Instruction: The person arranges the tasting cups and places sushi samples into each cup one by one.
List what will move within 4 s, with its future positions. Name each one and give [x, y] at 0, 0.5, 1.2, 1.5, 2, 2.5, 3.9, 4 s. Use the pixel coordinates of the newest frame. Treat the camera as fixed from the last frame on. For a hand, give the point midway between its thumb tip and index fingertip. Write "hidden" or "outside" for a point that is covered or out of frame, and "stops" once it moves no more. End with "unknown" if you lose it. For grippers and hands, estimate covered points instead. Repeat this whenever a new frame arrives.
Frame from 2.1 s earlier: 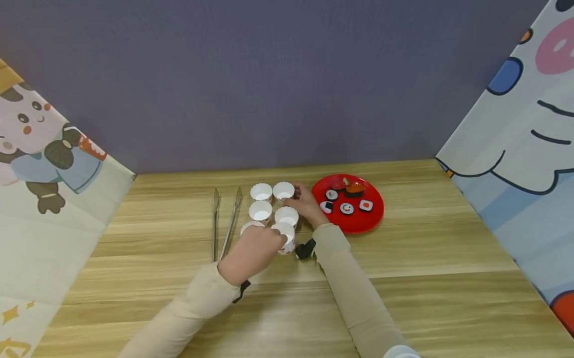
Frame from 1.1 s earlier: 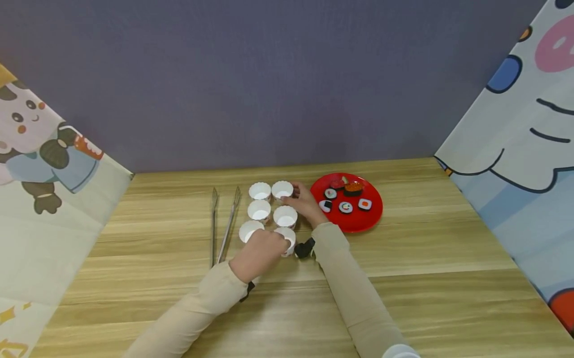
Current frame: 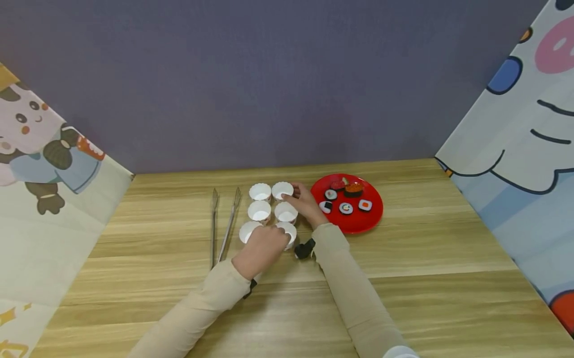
left hand: [280, 244] [279, 245] [252, 232] [240, 228] [221, 223] [213, 229] [223, 245] [223, 245]
right hand: [287, 191] [289, 188] [292, 180] [300, 179] [333, 182] [369, 187] [384, 195] [384, 196]

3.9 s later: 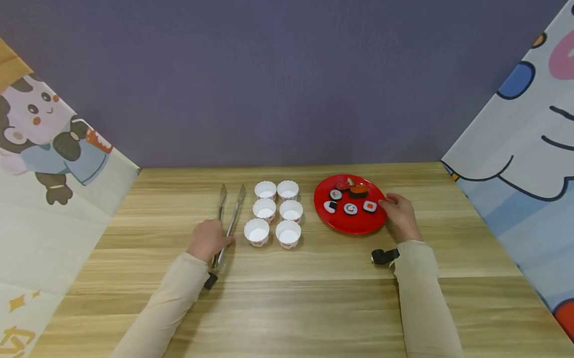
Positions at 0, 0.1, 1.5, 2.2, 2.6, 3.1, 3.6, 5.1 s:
metal tongs: [227, 226] [227, 225] [259, 195] [286, 199] [298, 204] [303, 207] [304, 209] [294, 202]
white rice ball sushi with black seaweed: [330, 206] [330, 206] [330, 206] [330, 206] [330, 206] [330, 206] [330, 206] [322, 192]
left hand: [227, 242] [227, 242] [247, 205] [278, 210] [289, 214] [295, 215] [296, 217] [284, 209]

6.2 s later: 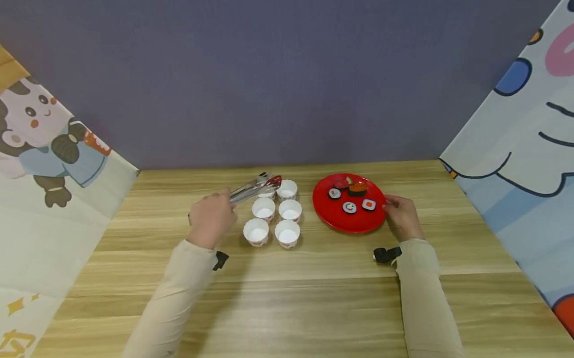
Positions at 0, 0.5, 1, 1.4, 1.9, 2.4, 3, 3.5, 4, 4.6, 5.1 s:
metal tongs: [239, 196] [233, 198] [234, 196] [235, 195] [236, 193] [235, 193] [235, 194] [235, 194] [235, 194] [240, 193] [266, 198]
left hand: [231, 205] [225, 207] [227, 201] [228, 203] [228, 202] [228, 203] [227, 205] [227, 205] [226, 207] [231, 203] [256, 207]

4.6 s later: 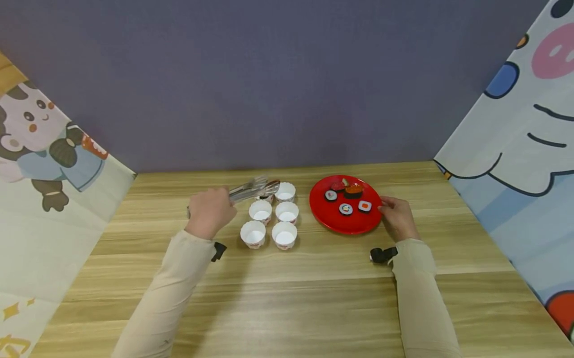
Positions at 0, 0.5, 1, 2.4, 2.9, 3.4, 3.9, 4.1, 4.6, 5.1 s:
metal tongs: [238, 195] [263, 199] [286, 207] [315, 216] [315, 217] [315, 216] [308, 211] [302, 207] [281, 199] [263, 198]
round sushi roll with smiley face: [345, 209] [345, 209] [345, 209] [345, 209] [345, 209] [344, 209] [339, 205] [332, 197] [311, 187] [292, 184]
left hand: [229, 205] [254, 208] [279, 216] [311, 224] [312, 224] [311, 224] [303, 217] [298, 211] [277, 206] [258, 206]

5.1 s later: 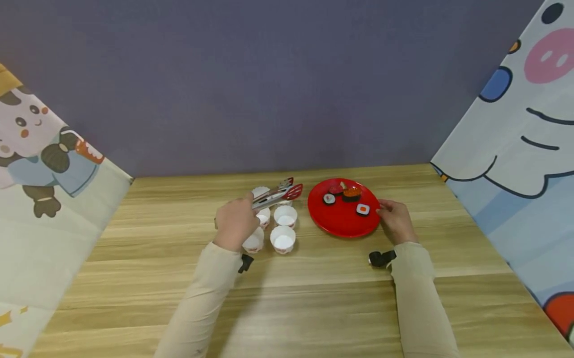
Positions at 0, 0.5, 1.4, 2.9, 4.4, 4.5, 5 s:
metal tongs: [261, 202] [254, 202] [256, 202] [256, 200] [297, 204] stops
round sushi roll with smiley face: [290, 188] [282, 187] [284, 191] [284, 193] [284, 199] stops
left hand: [255, 210] [248, 210] [250, 210] [249, 209] [291, 215] [293, 214] [296, 213]

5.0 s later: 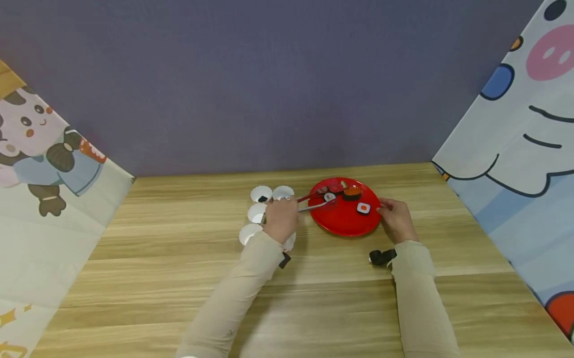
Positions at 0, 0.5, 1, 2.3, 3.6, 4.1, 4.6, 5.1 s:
metal tongs: [301, 205] [303, 204] [301, 205] [271, 206] [226, 215] [221, 219] stops
round sushi roll with small filling: [329, 198] [329, 197] [328, 198] [299, 194] [260, 199] [257, 204] [257, 209] [258, 211]
left hand: [296, 212] [298, 213] [297, 211] [265, 217] [217, 224] [212, 228] stops

